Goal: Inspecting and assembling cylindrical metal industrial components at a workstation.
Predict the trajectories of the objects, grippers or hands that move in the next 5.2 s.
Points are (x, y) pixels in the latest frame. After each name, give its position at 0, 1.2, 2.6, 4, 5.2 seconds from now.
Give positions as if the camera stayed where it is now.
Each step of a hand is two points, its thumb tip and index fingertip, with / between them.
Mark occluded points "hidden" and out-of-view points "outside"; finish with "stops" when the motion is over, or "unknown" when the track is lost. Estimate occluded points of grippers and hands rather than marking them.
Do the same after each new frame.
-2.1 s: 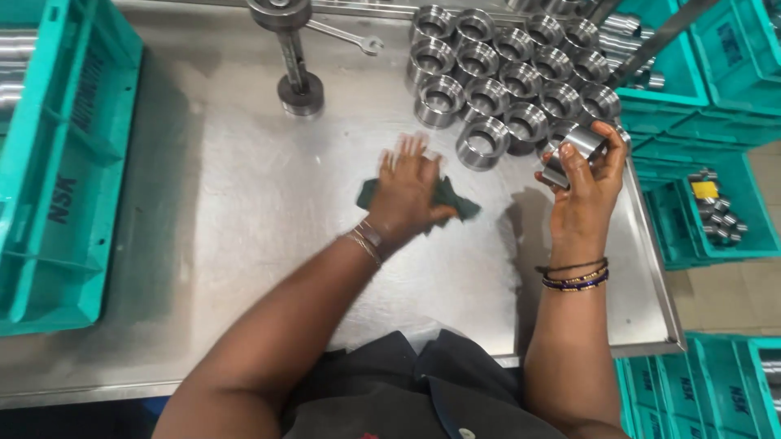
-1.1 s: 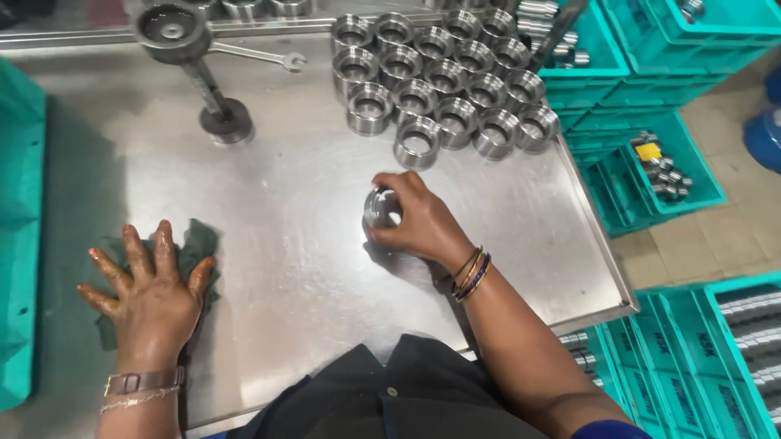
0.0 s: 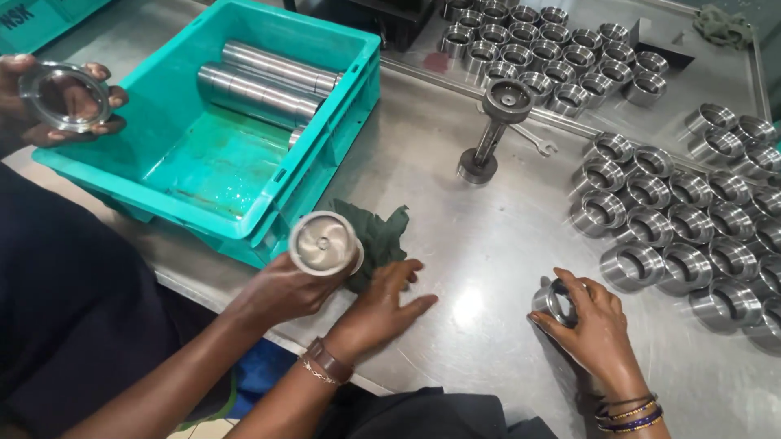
silver double-ended plug gauge: hidden (428, 204) (510, 239) (506, 238) (495, 245)
steel bearing ring: (555, 304) (556, 307) (639, 272) (582, 278) (511, 226)
left hand: (430, 297)/(416, 264) (437, 209)/(442, 188) (509, 263)/(517, 224) (507, 265)/(513, 225) (506, 269)/(511, 231)
right hand: (531, 321)/(557, 276) (532, 323)/(559, 276) (746, 287)/(626, 234) (555, 304)/(565, 255) (507, 264)/(493, 207)

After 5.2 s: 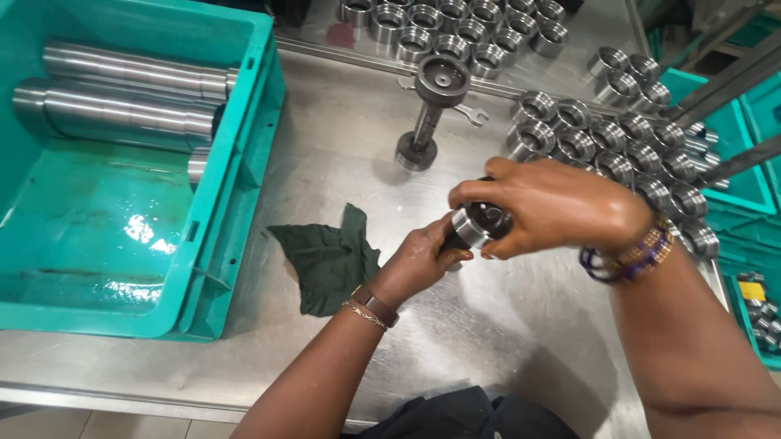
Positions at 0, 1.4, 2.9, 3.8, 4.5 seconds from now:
silver double-ended plug gauge: (461, 238) (460, 248) (460, 248) (460, 248) (461, 263)
steel bearing ring: (481, 219) (360, 156) stops
steel bearing ring: hidden (185, 120) (546, 243) (475, 216) (489, 242)
left hand: (472, 256)/(467, 214) (206, 140)/(192, 99) (501, 245)/(530, 208) (436, 251)/(434, 207) (462, 279)/(466, 245)
right hand: (486, 262)/(454, 201) (358, 273)/(364, 235) (509, 279)/(482, 190) (460, 258)/(459, 183) (475, 284)/(461, 206)

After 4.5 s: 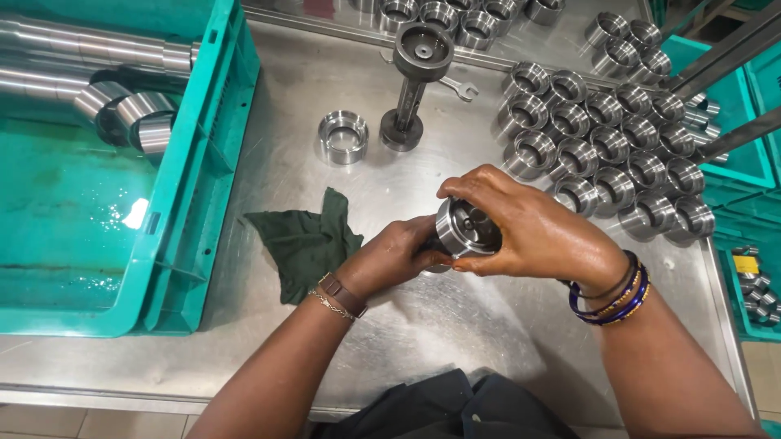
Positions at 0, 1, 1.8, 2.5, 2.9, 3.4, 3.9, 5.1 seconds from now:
steel bearing ring: (467, 228) (485, 145) (366, 182) stops
steel bearing ring: hidden hidden (109, 96) (468, 178) (476, 215) (472, 228) (468, 227) (443, 177)
steel bearing ring: hidden hidden hidden (153, 122) (153, 122) (153, 122) (153, 122) (138, 109)
left hand: (446, 263)/(451, 229) (386, 245)/(397, 202) (117, 110)/(66, 68) (470, 163)/(450, 105) (459, 246)/(473, 163) (447, 262)/(446, 219) (445, 261)/(445, 219) (124, 69)/(132, 63)
right hand: (455, 270)/(441, 189) (466, 179)/(488, 107) (414, 165)/(429, 130) (562, 143)/(472, 131) (479, 269)/(453, 187) (460, 275)/(450, 198) (458, 271)/(444, 193) (422, 195)/(444, 152)

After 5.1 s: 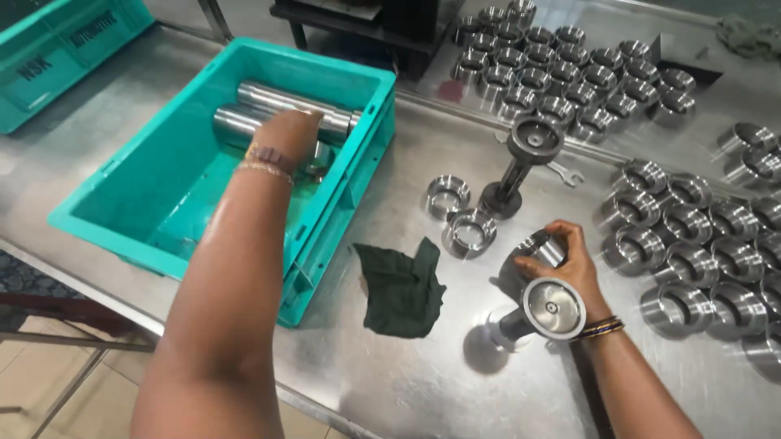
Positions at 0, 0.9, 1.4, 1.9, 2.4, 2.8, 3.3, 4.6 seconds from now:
steel bearing ring: (541, 252) (501, 233) stops
steel bearing ring: (315, 159) (486, 155) (617, 295) (567, 311) (558, 308) (600, 291) (540, 278) hidden
steel bearing ring: (282, 156) (282, 156) (282, 156) (282, 156) (282, 156) (282, 156) hidden (609, 260)
left hand: (311, 131)/(315, 127) (446, 175)/(454, 130) (552, 307)/(596, 291) (506, 306)/(513, 281) (514, 335)/(522, 299) (511, 341)/(520, 310) (288, 155)/(286, 128) (561, 267)/(595, 226)
right hand: (517, 265)/(545, 229) (588, 252)/(577, 189) (567, 344)/(577, 244) (540, 350)/(537, 270) (536, 347)/(541, 271) (556, 338)/(570, 252) (516, 302)/(539, 257) (629, 295)/(601, 185)

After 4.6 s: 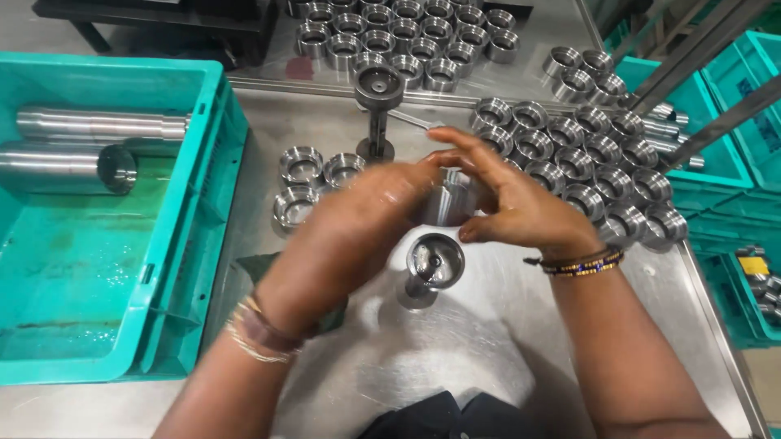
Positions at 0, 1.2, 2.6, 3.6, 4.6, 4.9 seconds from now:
silver double-ended plug gauge: (428, 273) (421, 283) (424, 284) (424, 284) (425, 292) (423, 283)
steel bearing ring: (447, 198) (435, 258) (383, 208) (359, 196) stops
steel bearing ring: (112, 168) (112, 168) hidden (456, 241) (436, 270) (468, 193)
left hand: (416, 216)/(428, 169) (426, 288)/(425, 263) (119, 168)/(87, 134) (432, 247)/(452, 203) (430, 296)/(421, 280) (414, 303)/(411, 266)
right hand: (475, 224)/(440, 130) (428, 302)/(416, 229) (381, 233)/(401, 200) (444, 289)/(425, 192) (433, 312)/(411, 239) (449, 256)/(449, 171)

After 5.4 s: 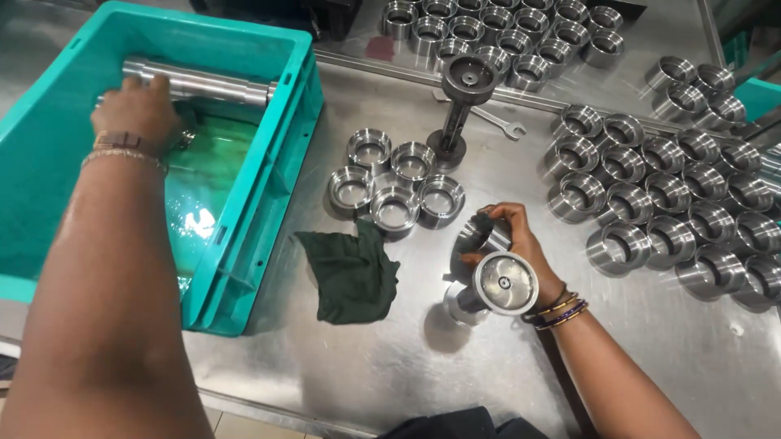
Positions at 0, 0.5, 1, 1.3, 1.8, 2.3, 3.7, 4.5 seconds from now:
steel bearing ring: (483, 235) (431, 214) stops
steel bearing ring: (279, 129) (368, 138) (466, 147) (543, 244) (514, 276) (512, 275) (524, 213) (431, 217)
left hand: (182, 118)/(166, 89) (155, 110)/(129, 78) (406, 166)/(446, 102) (505, 275)/(542, 254) (488, 301)/(495, 263) (486, 300)/(492, 267) (268, 153)/(271, 146) (128, 97)/(103, 71)
right hand: (465, 262)/(490, 215) (436, 242)/(452, 194) (545, 228)/(540, 132) (520, 305)/(512, 203) (491, 321)/(493, 237) (491, 317)/(494, 237) (503, 232)/(520, 179) (440, 246)/(453, 183)

